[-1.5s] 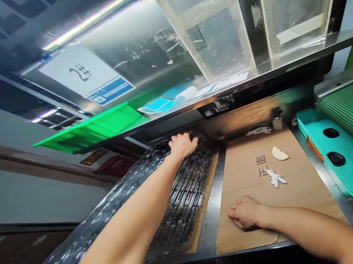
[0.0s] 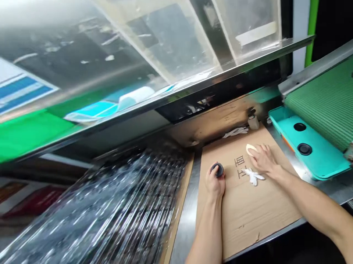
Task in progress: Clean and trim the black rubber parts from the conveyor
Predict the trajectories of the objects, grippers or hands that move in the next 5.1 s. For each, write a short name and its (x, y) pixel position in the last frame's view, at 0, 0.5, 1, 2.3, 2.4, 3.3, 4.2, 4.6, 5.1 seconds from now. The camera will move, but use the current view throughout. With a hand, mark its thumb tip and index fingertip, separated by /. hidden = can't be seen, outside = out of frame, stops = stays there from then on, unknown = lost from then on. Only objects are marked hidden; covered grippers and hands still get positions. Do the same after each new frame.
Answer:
cream half-round sponge: (251, 150) (254, 147) (230, 163) (232, 175) (236, 166) (229, 167) (246, 161) stops
white cloth-wrapped trimming tool: (253, 175) (253, 175) (253, 175) (253, 175) (253, 175) (253, 175) (276, 149) (242, 158) (239, 162)
round black rubber part: (217, 169) (221, 163) (231, 167) (232, 165) (234, 165) (230, 169) (225, 165) (233, 168) (237, 171)
left hand: (219, 163)/(217, 161) (221, 159)/(221, 157) (230, 157)/(234, 156) (227, 157)/(236, 157) (228, 157)/(235, 158) (230, 159)/(237, 157) (217, 162)/(230, 156) (221, 157)/(240, 163) (228, 156)/(243, 167)
right hand: (249, 161)/(246, 157) (256, 153)/(256, 149) (233, 170)/(230, 163) (234, 170)/(233, 167) (236, 166)/(235, 162) (234, 163)/(237, 157) (269, 142)/(274, 141) (240, 159)/(239, 159) (236, 165)/(236, 164)

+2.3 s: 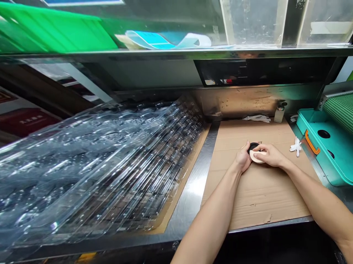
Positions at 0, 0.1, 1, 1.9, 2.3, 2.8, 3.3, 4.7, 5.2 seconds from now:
cream half-round sponge: (255, 156) (260, 149) (252, 148) (270, 148) stops
white cloth-wrapped trimming tool: (296, 147) (296, 147) (296, 147) (295, 149) (266, 144) (262, 148) (264, 150) (262, 146) (270, 140)
round black rubber part: (253, 148) (254, 149) (250, 151) (245, 146) (255, 151) (259, 155) (261, 156) (262, 156) (252, 152)
left hand: (251, 140)/(258, 142) (250, 140)/(257, 143) (251, 142)/(260, 143) (238, 141)/(252, 140) (246, 137)/(263, 148) (254, 138)/(265, 153) (258, 139)/(266, 158) (259, 138)/(266, 159) (247, 140)/(262, 150)
right hand: (256, 153)/(254, 150) (258, 150)/(256, 147) (256, 148)/(258, 144) (291, 140)/(295, 140) (266, 144)/(263, 144) (260, 148)/(258, 148) (262, 149)/(262, 152) (262, 149)/(262, 153) (267, 139)/(266, 141)

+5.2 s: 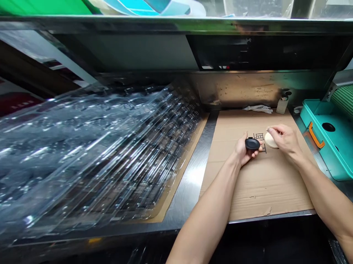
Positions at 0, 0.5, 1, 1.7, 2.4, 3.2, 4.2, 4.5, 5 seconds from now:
cream half-round sponge: (270, 140) hidden hidden (269, 139) (255, 136) (256, 138) (261, 139) (255, 138) (263, 134)
white cloth-wrapped trimming tool: (273, 131) (267, 134) (264, 141) (298, 144) stops
round black rubber part: (253, 144) (251, 142) (259, 147) (250, 138) (249, 142) (251, 144) (256, 144) (252, 145) (245, 140)
left hand: (247, 131)/(262, 142) (246, 135)/(260, 139) (251, 132)/(264, 143) (242, 131)/(255, 131) (247, 133)/(257, 133) (249, 132)/(258, 132) (252, 134)/(259, 136) (249, 135)/(257, 135) (238, 132)/(249, 132)
right hand: (269, 130)/(267, 133) (264, 133)/(266, 135) (260, 140)/(259, 143) (270, 140)/(272, 135) (257, 145)/(255, 140) (256, 145)/(256, 134) (264, 143)/(259, 140) (259, 140)/(257, 138) (266, 136)/(264, 130)

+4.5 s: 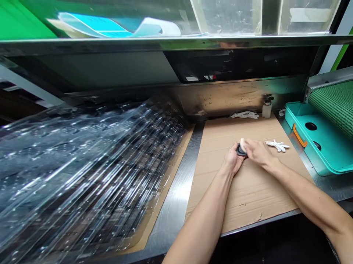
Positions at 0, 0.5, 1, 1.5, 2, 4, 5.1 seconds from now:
cream half-round sponge: (243, 144) (252, 138) (259, 136) stops
white cloth-wrapped trimming tool: (278, 146) (278, 146) (269, 143) (266, 143) (266, 143) hidden (272, 147)
round black rubber part: (241, 150) (233, 147) (234, 142) (238, 140) (239, 142) hidden (222, 133)
round black rubber part: hidden hidden hidden hidden hidden (351, 92) (250, 146)
left hand: (236, 141)/(245, 141) (226, 140)/(237, 138) (235, 137)/(233, 137) (249, 146)/(232, 132) (246, 144)/(235, 132) (352, 103)/outside (259, 150)/(250, 138)
right hand: (247, 145)/(245, 143) (253, 140)/(252, 135) (271, 144)/(270, 136) (270, 144)/(269, 138) (269, 144)/(269, 138) (263, 144)/(260, 136) (266, 148)/(266, 144)

